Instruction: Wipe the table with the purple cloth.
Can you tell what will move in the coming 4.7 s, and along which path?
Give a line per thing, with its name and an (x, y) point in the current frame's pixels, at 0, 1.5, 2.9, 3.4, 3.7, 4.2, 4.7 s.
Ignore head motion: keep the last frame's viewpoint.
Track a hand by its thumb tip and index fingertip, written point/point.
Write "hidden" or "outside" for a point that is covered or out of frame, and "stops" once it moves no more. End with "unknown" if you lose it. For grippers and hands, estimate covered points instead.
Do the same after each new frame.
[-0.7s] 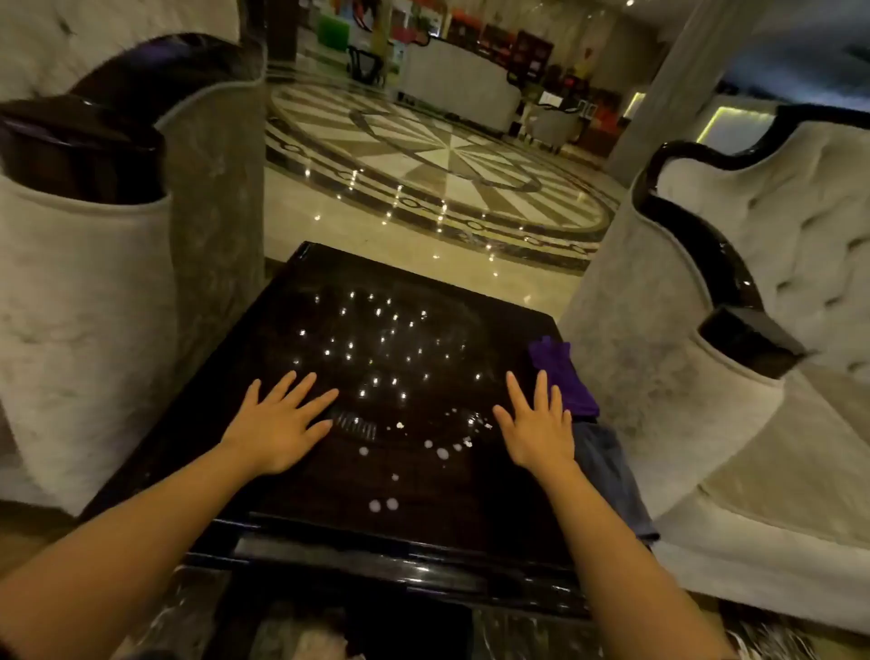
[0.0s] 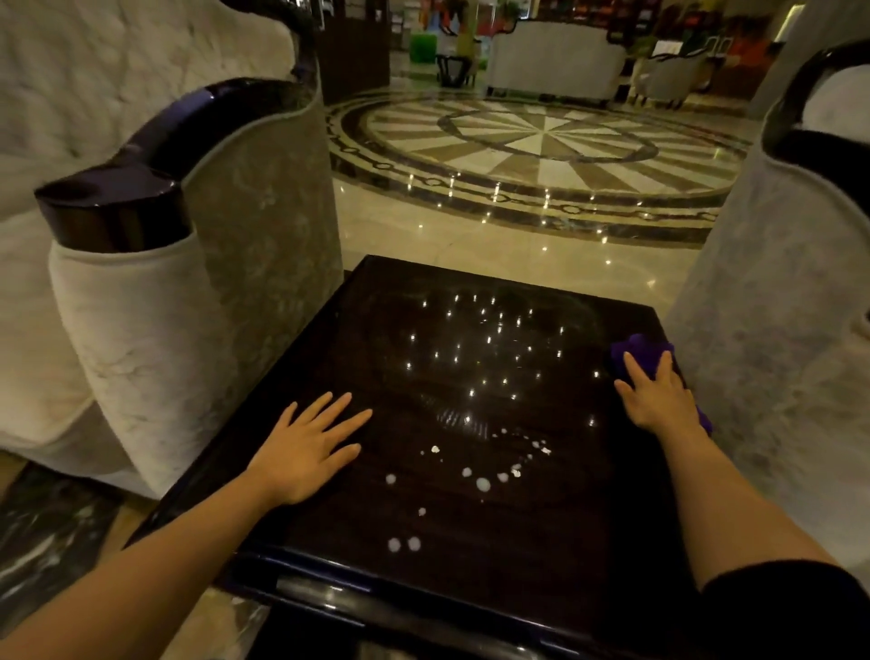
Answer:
purple cloth: (655, 378) (546, 391) (359, 568) (384, 576) (571, 467) (528, 487) (401, 517)
left hand: (358, 442)/(362, 399) (361, 442)/(371, 402) (363, 441)/(372, 403) (361, 439)/(372, 401) (361, 439)/(370, 400) (362, 440)/(371, 400) (392, 404)/(396, 366)
right hand: (619, 378)/(632, 350) (524, 384)/(538, 354) (365, 570)/(354, 521) (413, 563)/(403, 521) (560, 437)/(568, 407) (509, 457)/(529, 422) (385, 528)/(381, 477)

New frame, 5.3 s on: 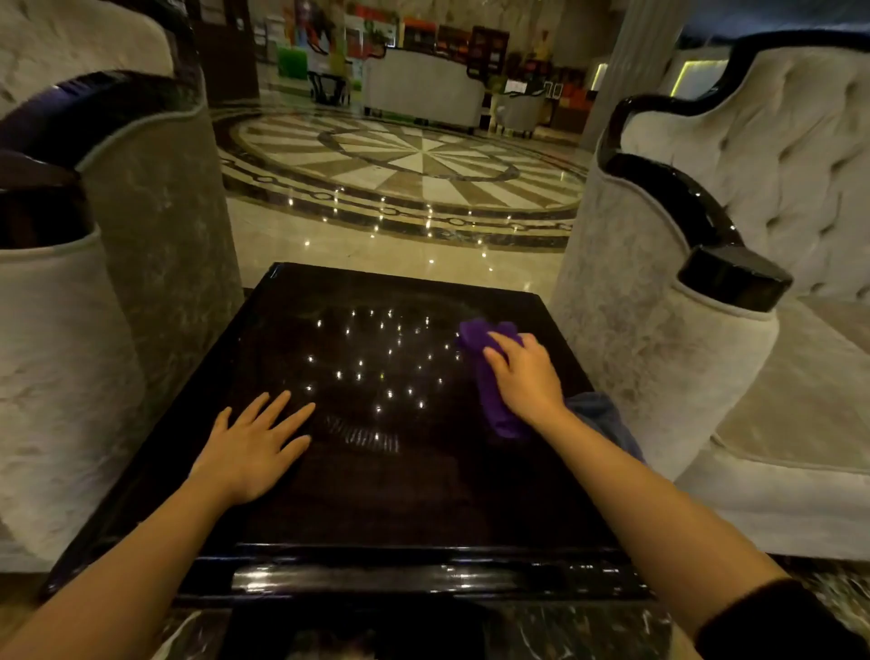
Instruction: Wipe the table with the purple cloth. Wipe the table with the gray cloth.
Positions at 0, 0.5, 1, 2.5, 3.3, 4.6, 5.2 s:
purple cloth: (495, 374) (550, 357) (544, 364) (537, 370) stops
gray cloth: (605, 425) (605, 425) (605, 425) (404, 466) (273, 572) (292, 505) outside
right hand: (486, 347)/(489, 329) (523, 343)/(545, 327) (542, 348)/(554, 326) (421, 437)/(414, 399) (387, 487)/(353, 457) (341, 468)/(312, 441) (338, 566)/(287, 551)

